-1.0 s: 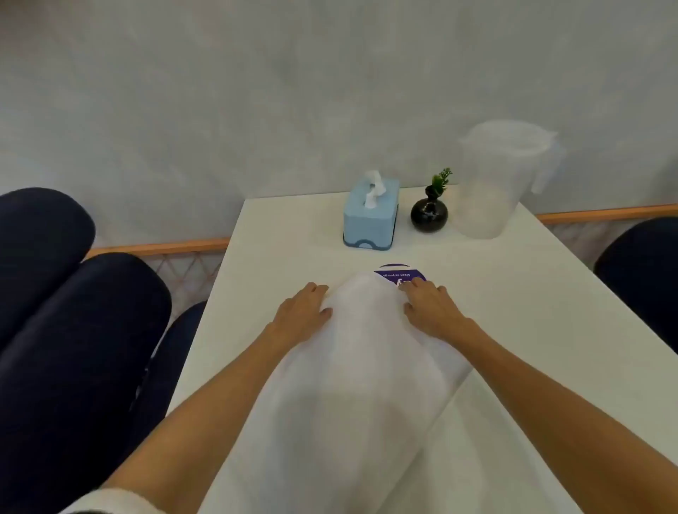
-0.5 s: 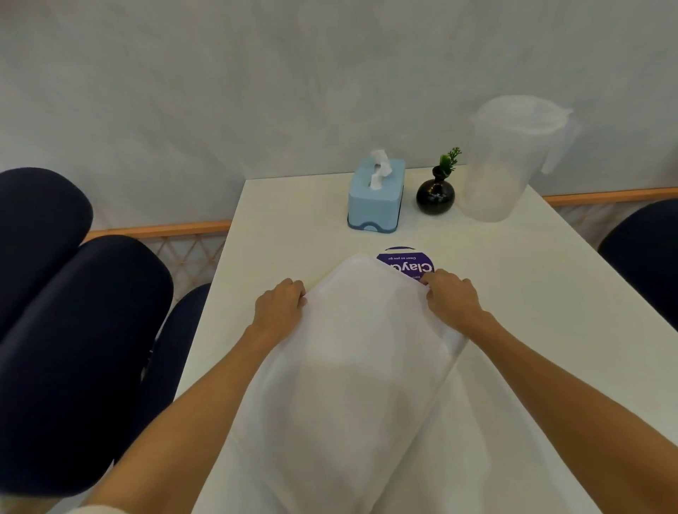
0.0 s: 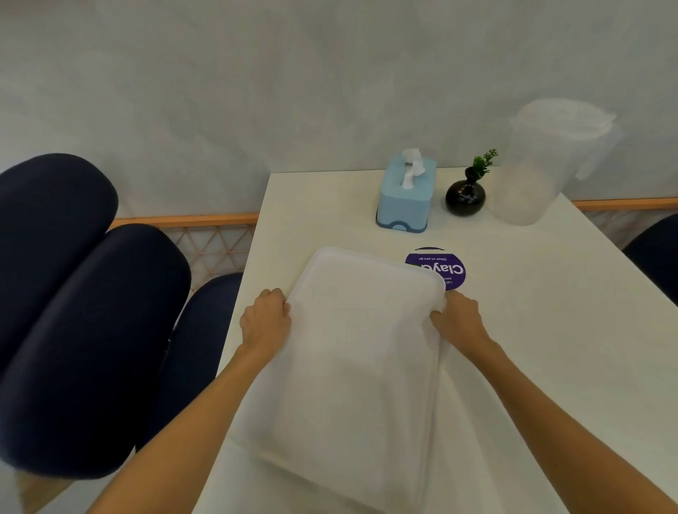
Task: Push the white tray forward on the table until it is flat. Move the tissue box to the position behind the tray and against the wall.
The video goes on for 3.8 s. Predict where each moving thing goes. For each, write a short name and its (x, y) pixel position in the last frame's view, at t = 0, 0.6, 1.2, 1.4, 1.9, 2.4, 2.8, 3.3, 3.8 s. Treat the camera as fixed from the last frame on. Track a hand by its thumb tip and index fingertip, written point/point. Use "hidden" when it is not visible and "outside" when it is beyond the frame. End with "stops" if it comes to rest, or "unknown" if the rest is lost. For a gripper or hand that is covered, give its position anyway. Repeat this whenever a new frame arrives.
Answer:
white tray: (347, 366) (336, 343) (329, 319) (329, 319) (322, 331) stops
light blue tissue box: (406, 194) (406, 194) (406, 194) (406, 194) (406, 194) (408, 189) (390, 190) (387, 191) (335, 180)
left hand: (283, 300)/(281, 303) (257, 322)/(257, 314) (253, 301)/(253, 296) (254, 296)/(252, 289) (336, 229)/(331, 222) (397, 186)/(382, 191) (361, 177)/(349, 181) (366, 185)/(351, 192) (307, 167)/(303, 167)
right hand: (435, 312)/(440, 307) (411, 307)/(407, 305) (388, 282)/(395, 273) (391, 280)/(397, 266) (432, 247)/(437, 232) (422, 194)/(423, 180) (403, 189)/(405, 179) (416, 166)/(423, 170) (361, 164)/(372, 162)

